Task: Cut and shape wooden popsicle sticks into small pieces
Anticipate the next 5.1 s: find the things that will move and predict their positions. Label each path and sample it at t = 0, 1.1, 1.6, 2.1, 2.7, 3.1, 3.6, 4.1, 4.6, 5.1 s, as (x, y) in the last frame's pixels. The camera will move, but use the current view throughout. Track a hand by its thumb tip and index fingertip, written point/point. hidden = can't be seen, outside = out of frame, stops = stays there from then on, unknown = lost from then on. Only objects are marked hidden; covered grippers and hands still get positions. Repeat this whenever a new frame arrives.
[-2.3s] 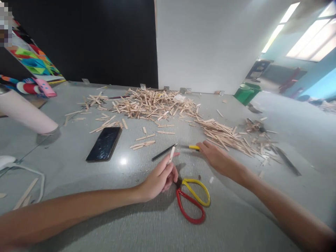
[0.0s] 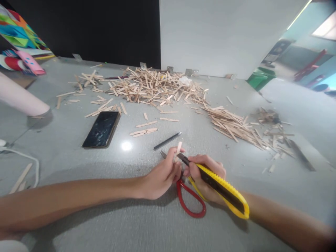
yellow utility knife: (215, 184) (212, 200) (214, 192) (218, 196) (215, 186) (212, 190) (193, 178) (181, 207) stops
wooden popsicle stick: (177, 152) (177, 149) (178, 149) (180, 150) (183, 153) (183, 156) (176, 153) (183, 150) (198, 149) (201, 149)
left hand: (183, 160)/(187, 156) (182, 159)/(185, 155) (182, 159)/(185, 155) (183, 159)/(188, 154) (183, 160)/(182, 168) (183, 166)/(184, 151) (179, 164)/(180, 146) (183, 164)/(182, 140) (193, 173)/(201, 140) (191, 178)/(203, 142)
right hand: (190, 166)/(188, 164) (185, 178)/(181, 170) (187, 171)/(184, 166) (190, 173)/(185, 164) (191, 164)/(190, 155) (187, 165)/(184, 166) (190, 164)/(179, 154) (191, 159)/(188, 155) (200, 164)/(203, 161) (205, 163)/(205, 159)

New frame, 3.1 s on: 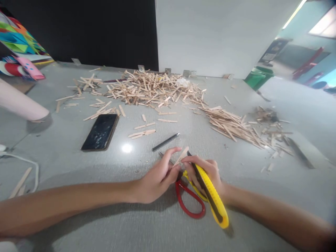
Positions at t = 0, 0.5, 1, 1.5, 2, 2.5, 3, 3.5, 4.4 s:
yellow utility knife: (208, 189) (191, 178) (177, 207) stops
wooden popsicle stick: (181, 157) (175, 153) (181, 150) (195, 149) (197, 149) (197, 148) (196, 145) (197, 137) (178, 122)
left hand: (181, 166)/(183, 152) (177, 165)/(178, 147) (181, 164)/(180, 141) (191, 174)/(197, 140) (188, 178)/(199, 142) (192, 162)/(203, 143) (190, 154)/(198, 152) (195, 147)/(195, 151) (181, 139)/(180, 133)
right hand: (185, 166)/(182, 166) (188, 165)/(177, 155) (189, 160)/(184, 156) (197, 164)/(199, 161) (202, 163)/(201, 159) (202, 160)/(197, 154) (198, 163)/(193, 161) (207, 160)/(199, 159) (198, 189)/(188, 184)

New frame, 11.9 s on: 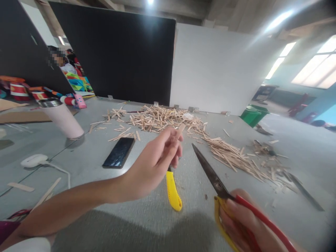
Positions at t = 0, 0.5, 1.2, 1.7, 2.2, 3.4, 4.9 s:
scissors with red and yellow handles: (226, 197) (223, 190) (220, 183) (209, 191) (200, 180) stops
yellow utility knife: (172, 188) (172, 188) (172, 188) (172, 188) (184, 196) (196, 171) (204, 206)
wooden popsicle stick: (178, 132) (182, 148) (187, 148) (185, 167) (178, 161) (179, 161) (184, 177)
left hand: (179, 141)/(183, 145) (191, 161)/(190, 156) (185, 155)/(184, 154) (193, 167)/(186, 171) (188, 151)/(185, 145) (180, 172)/(179, 184) (180, 186)/(173, 199)

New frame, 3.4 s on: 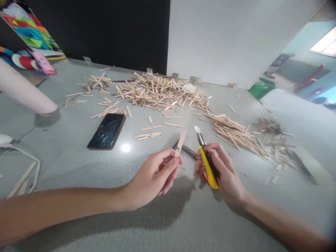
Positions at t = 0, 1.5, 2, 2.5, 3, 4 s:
scissors with red and yellow handles: (197, 157) (197, 157) (197, 157) (197, 157) (197, 157) (204, 164)
yellow utility knife: (206, 160) (211, 194) (217, 197) (217, 200) (212, 207) (200, 207)
wooden popsicle stick: (180, 143) (185, 158) (185, 160) (186, 162) (186, 161) (191, 124)
left hand: (182, 156)/(181, 168) (181, 168)/(172, 181) (179, 171)/(173, 181) (178, 172)/(173, 182) (177, 172)/(172, 182) (172, 121)/(170, 132)
right hand: (209, 151)/(206, 152) (191, 171)/(193, 170) (192, 170)/(192, 169) (192, 171)/(190, 171) (190, 173)/(188, 172) (220, 177)/(207, 173)

